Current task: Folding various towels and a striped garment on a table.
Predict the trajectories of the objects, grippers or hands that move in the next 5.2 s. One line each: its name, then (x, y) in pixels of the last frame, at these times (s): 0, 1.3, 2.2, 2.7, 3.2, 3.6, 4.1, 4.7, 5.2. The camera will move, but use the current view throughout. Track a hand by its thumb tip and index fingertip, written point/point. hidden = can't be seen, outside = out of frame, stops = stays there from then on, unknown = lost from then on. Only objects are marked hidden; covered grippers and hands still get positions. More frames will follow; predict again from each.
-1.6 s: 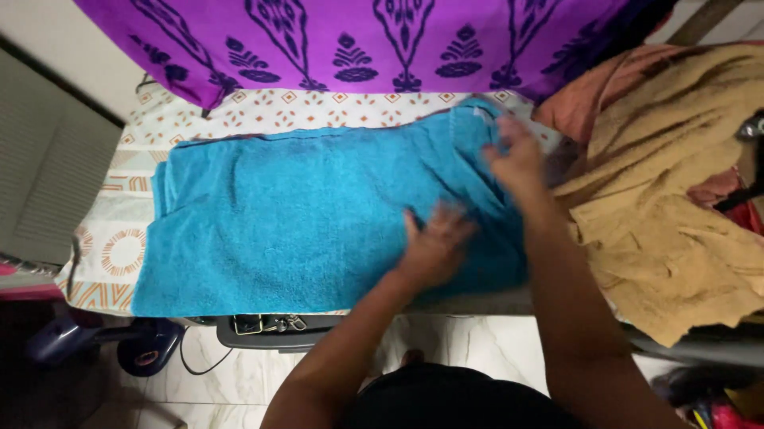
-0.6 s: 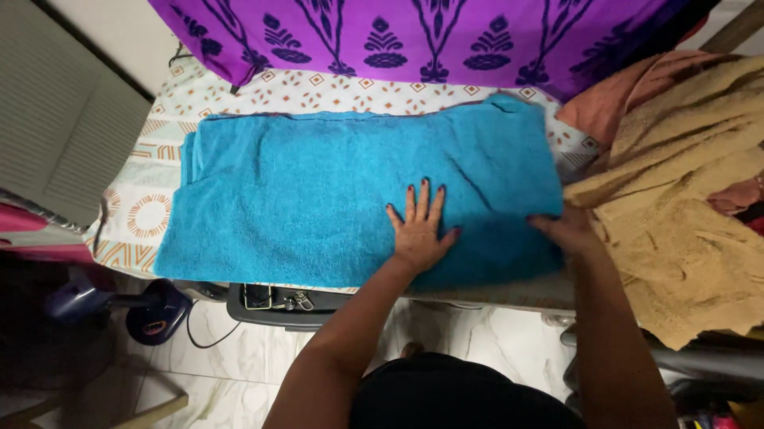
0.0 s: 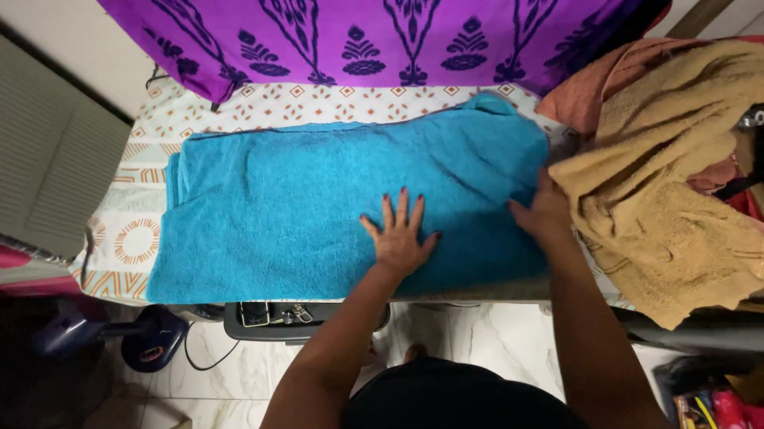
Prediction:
left hand: (437, 239)/(422, 196) (414, 146)/(430, 107) (406, 140)/(407, 129) (442, 163)/(458, 153) (468, 136)/(466, 124) (416, 142)/(406, 106) (354, 186)/(334, 157) (264, 212)/(232, 194) (287, 232)/(271, 203)
right hand: (512, 205)/(545, 163) (476, 161)/(471, 142) (509, 160)/(519, 154) (544, 196)/(539, 184) (485, 203)/(493, 130) (534, 145)/(565, 103) (450, 179)/(456, 149) (398, 235)/(403, 202) (300, 236)/(297, 202)

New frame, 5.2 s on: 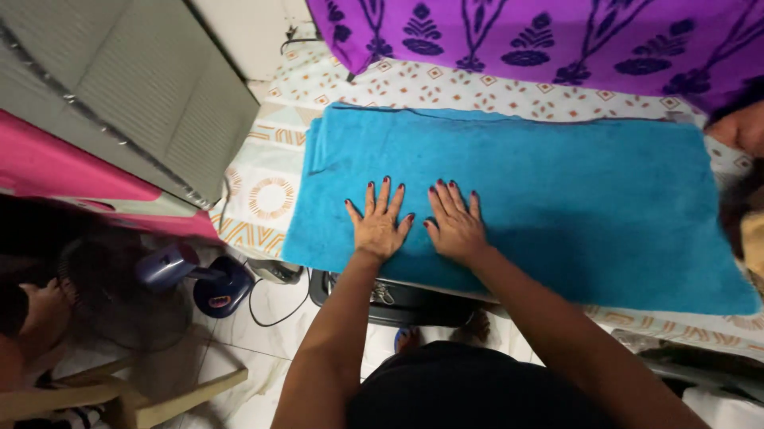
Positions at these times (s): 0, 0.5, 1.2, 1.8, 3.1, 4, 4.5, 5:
turquoise towel: (507, 205) (499, 230) (488, 239) (481, 229) (485, 215) (497, 219) (494, 227) (492, 218)
left hand: (411, 218)/(401, 187) (358, 214)/(337, 187) (336, 214)/(290, 196) (324, 209)/(327, 186) (448, 291)/(457, 211) (365, 190)/(360, 166) (346, 149)/(348, 142) (387, 94)/(379, 106)
right hand: (426, 225)/(432, 190) (379, 240)/(373, 204) (346, 232)/(336, 198) (375, 211)/(389, 186) (450, 203)/(444, 184) (428, 181)/(428, 162) (446, 151)/(455, 137) (478, 135)/(481, 146)

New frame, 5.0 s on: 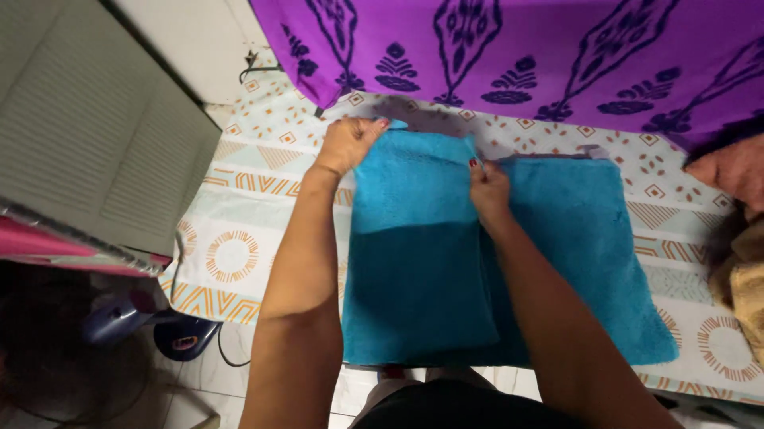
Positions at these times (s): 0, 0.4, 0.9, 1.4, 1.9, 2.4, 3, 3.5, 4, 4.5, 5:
turquoise towel: (492, 250) (492, 246) (493, 241) (497, 234) (498, 226) (492, 231) (502, 214) (511, 217) (509, 217) (514, 206) (529, 208)
left hand: (383, 128)/(374, 138) (405, 111)/(393, 130) (357, 152)/(326, 162) (367, 133)/(367, 131) (376, 110)/(366, 102) (411, 217)/(406, 186) (405, 243)/(353, 208) (414, 259)/(359, 212) (404, 234)/(402, 219) (499, 212)/(470, 164) (544, 228)/(518, 172)
right hand: (474, 164)/(476, 174) (475, 164)/(474, 173) (452, 156)/(464, 152) (432, 142)/(433, 143) (460, 146)/(446, 138) (417, 210)/(418, 180) (464, 256)/(492, 214) (490, 280)/(500, 239) (452, 231)/(470, 202) (478, 201)/(483, 185) (547, 214)/(540, 190)

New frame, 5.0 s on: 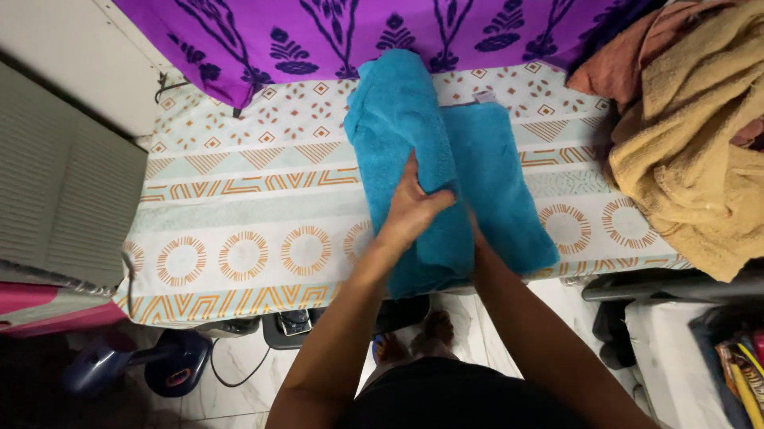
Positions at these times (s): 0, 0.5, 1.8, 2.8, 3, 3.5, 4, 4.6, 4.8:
turquoise towel: (439, 179) (437, 183) (468, 198) (448, 201) (446, 201) (454, 201) (448, 190) (457, 177) (455, 179)
left hand: (450, 196)/(417, 148) (488, 213)/(443, 161) (401, 153)/(392, 125) (388, 96)/(378, 96) (373, 96)/(367, 76) (430, 149)/(409, 113) (407, 160)/(367, 140) (420, 167)/(399, 160) (423, 180)/(385, 153)
right hand: (459, 180)/(449, 158) (459, 165)/(459, 130) (446, 179)/(438, 159) (454, 94)/(452, 79) (427, 139)/(425, 106) (480, 132)/(513, 105) (494, 129)/(508, 127) (514, 175)/(521, 176) (505, 188)/(532, 166)

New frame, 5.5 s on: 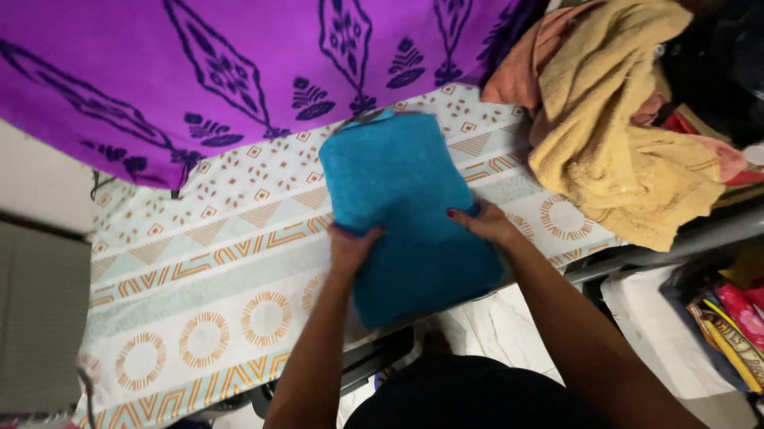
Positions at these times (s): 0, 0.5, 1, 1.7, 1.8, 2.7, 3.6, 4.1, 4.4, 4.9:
turquoise towel: (408, 214) (417, 236) (503, 274) outside outside outside outside outside outside hidden
mustard yellow towel: (611, 129) (611, 129) (611, 129) (611, 129) (611, 129) (611, 129) (611, 129) (611, 129) (611, 129) (675, 118)
left hand: (377, 228)/(342, 220) (367, 251)/(386, 235) (447, 242)/(468, 240) outside outside outside outside outside outside outside/(736, 223)
right hand: (452, 211)/(477, 206) (477, 243)/(459, 244) (613, 315)/(574, 293) outside outside outside outside outside outside outside

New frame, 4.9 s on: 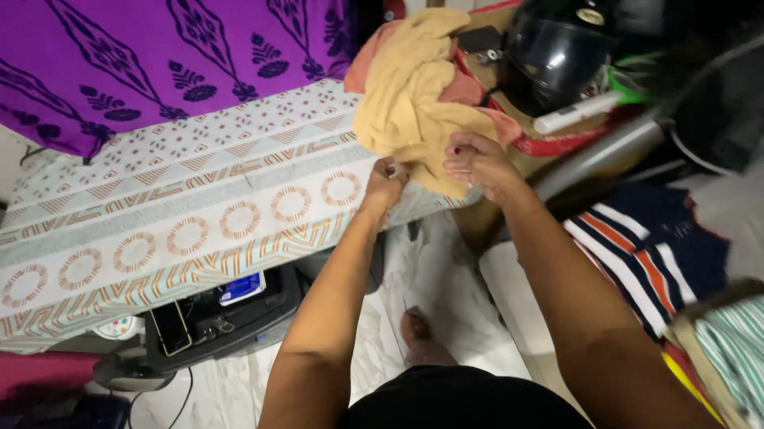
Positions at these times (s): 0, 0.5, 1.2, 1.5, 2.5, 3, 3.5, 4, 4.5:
mustard yellow towel: (420, 107) (417, 107) (325, 106) (287, 133) (274, 172) (281, 185) (275, 162) (262, 167) (230, 177)
salmon pink towel: (460, 86) (460, 86) (460, 86) (429, 82) (300, 43) stops
left hand: (408, 174)/(399, 160) (376, 142)/(350, 107) (186, 107)/(195, 95) (104, 135)/(117, 117) (167, 156)/(163, 152) (282, 205)/(279, 211) (217, 174)/(224, 179) (151, 169)/(129, 174) (165, 152)/(157, 140)
right hand: (456, 154)/(452, 140) (373, 123)/(376, 115) (347, 115)/(354, 74) (336, 127)/(341, 88) (289, 65)/(285, 65) (312, 162)/(319, 162) (284, 89)/(278, 99) (291, 99)/(294, 92) (246, 160)/(241, 144)

